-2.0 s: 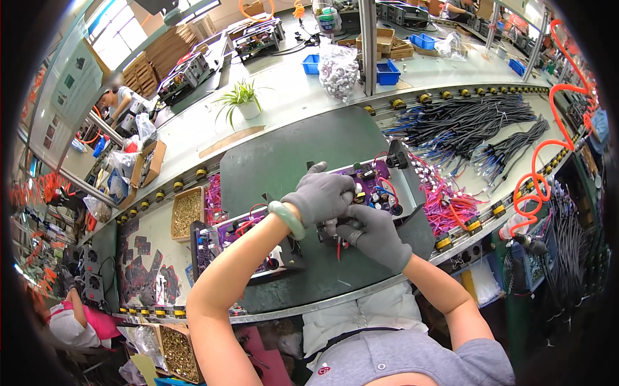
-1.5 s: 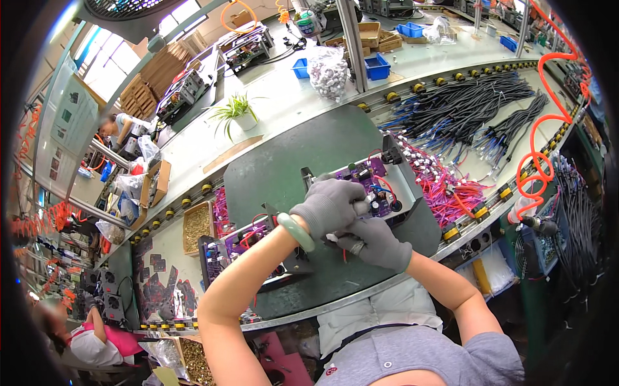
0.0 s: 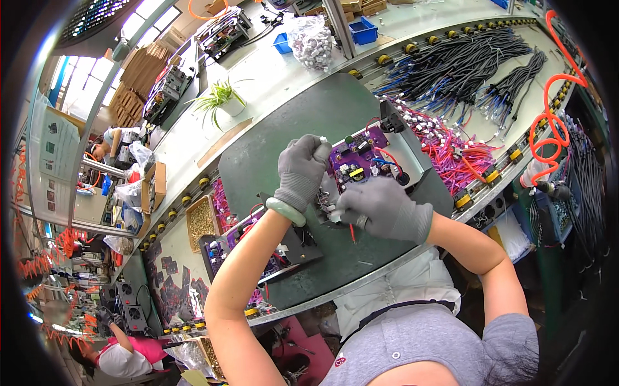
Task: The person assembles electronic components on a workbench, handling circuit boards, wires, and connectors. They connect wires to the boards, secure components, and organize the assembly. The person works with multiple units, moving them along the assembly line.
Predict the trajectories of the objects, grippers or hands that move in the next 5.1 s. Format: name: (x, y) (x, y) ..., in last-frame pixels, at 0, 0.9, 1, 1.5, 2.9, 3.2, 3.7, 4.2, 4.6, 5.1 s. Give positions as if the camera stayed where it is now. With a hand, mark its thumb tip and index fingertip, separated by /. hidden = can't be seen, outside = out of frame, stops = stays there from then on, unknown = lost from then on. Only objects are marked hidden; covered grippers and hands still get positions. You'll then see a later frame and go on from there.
left hand: (322, 144)/(318, 148) (326, 148)/(321, 148) (325, 148)/(320, 149) (322, 147)/(316, 150) (331, 145)/(324, 146) (325, 147)/(320, 148) (291, 163)/(288, 157) (311, 165)/(309, 161) (312, 177)/(307, 164) (314, 197)/(303, 198)
right hand: (346, 221)/(344, 211) (344, 234)/(342, 226) (345, 211)/(340, 204) (349, 200)/(346, 194) (345, 209)/(339, 196) (338, 178)/(339, 154) (313, 172)/(313, 179) (322, 170)/(320, 169) (321, 172)/(319, 172) (322, 173)/(325, 178)

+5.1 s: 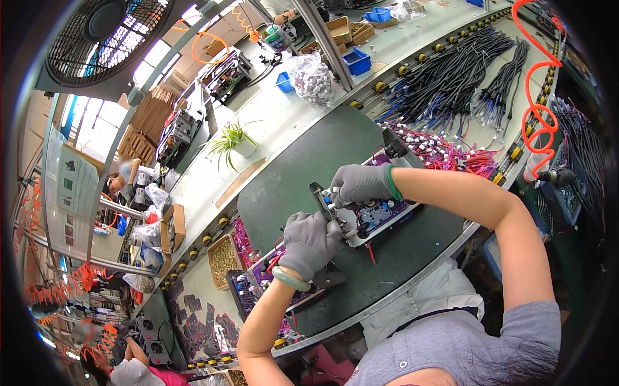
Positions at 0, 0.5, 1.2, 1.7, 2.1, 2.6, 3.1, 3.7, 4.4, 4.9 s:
thin wire with white connectors: (336, 204) (335, 208) (338, 207) (338, 213) (339, 211) (336, 218) (341, 220) (341, 220) hidden hidden
thin wire with white connectors: hidden hidden hidden hidden hidden hidden (432, 145) (441, 139) (399, 154) (353, 176)
small white connector: hidden hidden hidden hidden hidden hidden hidden hidden (410, 124) (316, 145)
left hand: (332, 226)/(322, 229) (336, 226)/(324, 232) (334, 195)/(329, 199) (328, 217)/(313, 212) (328, 222)/(320, 238) (325, 223)/(317, 236) (324, 223)/(317, 235) (319, 219)/(311, 233) (387, 174)/(384, 164) (349, 178)/(352, 177)
right hand: (337, 203)/(340, 207) (338, 205)/(343, 204) (345, 203)/(344, 195) (351, 205)/(350, 204) (354, 211)/(351, 208) (347, 212)/(347, 212) (431, 162)/(433, 157) (438, 143)/(441, 142) (396, 138)/(387, 139) (358, 185)/(351, 167)

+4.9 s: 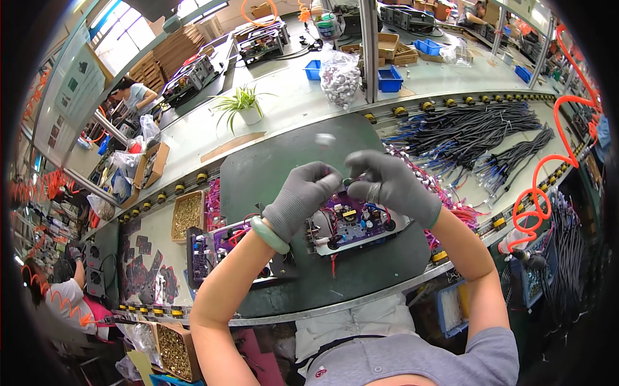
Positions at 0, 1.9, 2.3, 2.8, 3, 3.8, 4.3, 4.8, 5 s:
thin wire with white connectors: (346, 181) (339, 190) (315, 208) (319, 212) (317, 213) (324, 217) stops
red wires with purple terminals: hidden hidden hidden hidden hidden hidden (434, 204) (448, 194) (449, 181)
left hand: (342, 182)/(344, 182) (333, 203)/(334, 171) (302, 187)/(297, 179) (304, 208)/(293, 212) (305, 209)/(292, 215) (291, 206)/(284, 212) (290, 203)/(285, 205) (296, 200)/(290, 180) (328, 198)/(326, 172)
right hand: (348, 191)/(348, 172) (370, 195)/(369, 189) (319, 195)/(318, 191) (326, 199)/(324, 194) (323, 202)/(322, 197) (453, 199)/(450, 197) (430, 192)/(438, 194) (452, 178)/(454, 179) (456, 169)/(452, 167)

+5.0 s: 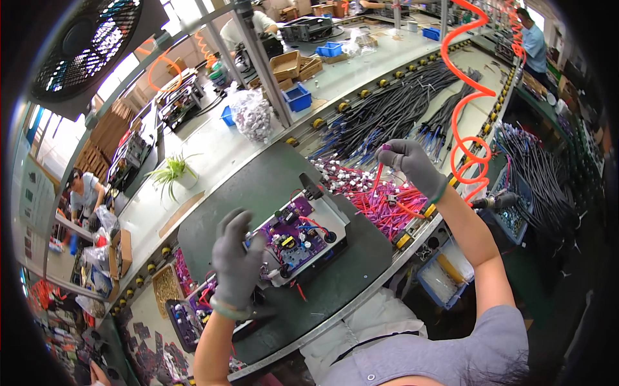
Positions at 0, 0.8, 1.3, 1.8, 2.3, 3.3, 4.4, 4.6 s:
red wires with purple terminals: (379, 172) (283, 202) (269, 189) (291, 211) (296, 210) (301, 212) (291, 210) (289, 203)
left hand: (265, 235)/(255, 213) (279, 218)/(282, 220) (272, 204)/(273, 203) (298, 222)/(298, 217) (299, 224)/(299, 218) (303, 230)/(301, 227) (300, 222)/(293, 221) (300, 216)/(294, 215)
right hand: (381, 158)/(378, 157) (284, 217)/(279, 213) (311, 212)/(315, 207) (311, 213)/(317, 207) (313, 217)/(317, 211) (322, 220)/(313, 218) (312, 217)/(309, 213) (304, 210)/(306, 203)

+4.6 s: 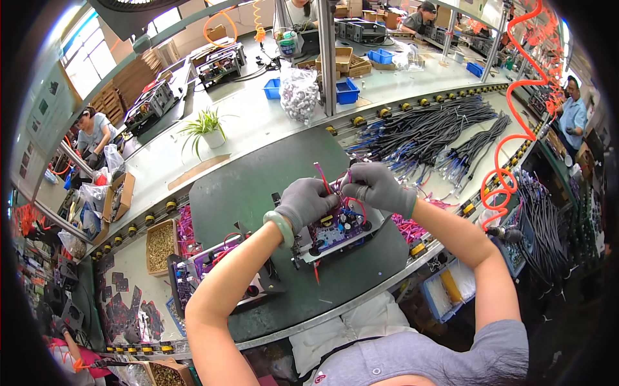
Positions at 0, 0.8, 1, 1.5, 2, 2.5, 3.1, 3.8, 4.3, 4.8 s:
red wires with purple terminals: (329, 185) (333, 186) (335, 189) (339, 185) (345, 181) (350, 179) (354, 184) (350, 181) (334, 188) (332, 184)
left hand: (336, 200)/(327, 199) (330, 207)/(324, 203) (332, 210)/(328, 205) (343, 198)/(339, 193) (349, 187)/(344, 189) (347, 191)/(343, 194) (347, 193)/(338, 194) (344, 189)/(338, 190) (337, 194)/(334, 192) (337, 189)/(335, 183)
right hand: (345, 194)/(347, 189) (339, 197)/(344, 192) (340, 199)/(344, 195) (351, 187)/(353, 182) (358, 185)/(359, 181) (367, 179)/(367, 177) (367, 179)/(362, 175) (361, 179)/(362, 178) (357, 180)/(362, 181) (360, 186)/(360, 177)

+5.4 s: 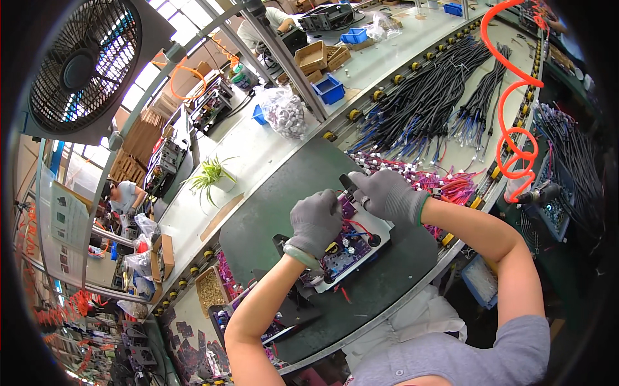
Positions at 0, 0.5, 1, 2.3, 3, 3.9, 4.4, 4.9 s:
red wires with purple terminals: (342, 198) (346, 200) (344, 199) hidden (352, 198) (330, 213) (329, 219) (339, 216)
left hand: (339, 206)/(334, 204) (342, 206)/(337, 205) (342, 208)/(336, 208) (352, 206)/(352, 202) (348, 204)/(345, 205) (340, 217)/(342, 216) (332, 229)/(334, 218) (313, 250)/(306, 226)
right hand: (362, 196)/(355, 177) (360, 197)/(355, 179) (360, 195)/(354, 178) (366, 191)/(358, 182) (367, 186)/(352, 178) (379, 189)/(372, 194) (429, 145)/(417, 127) (439, 141)/(438, 129)

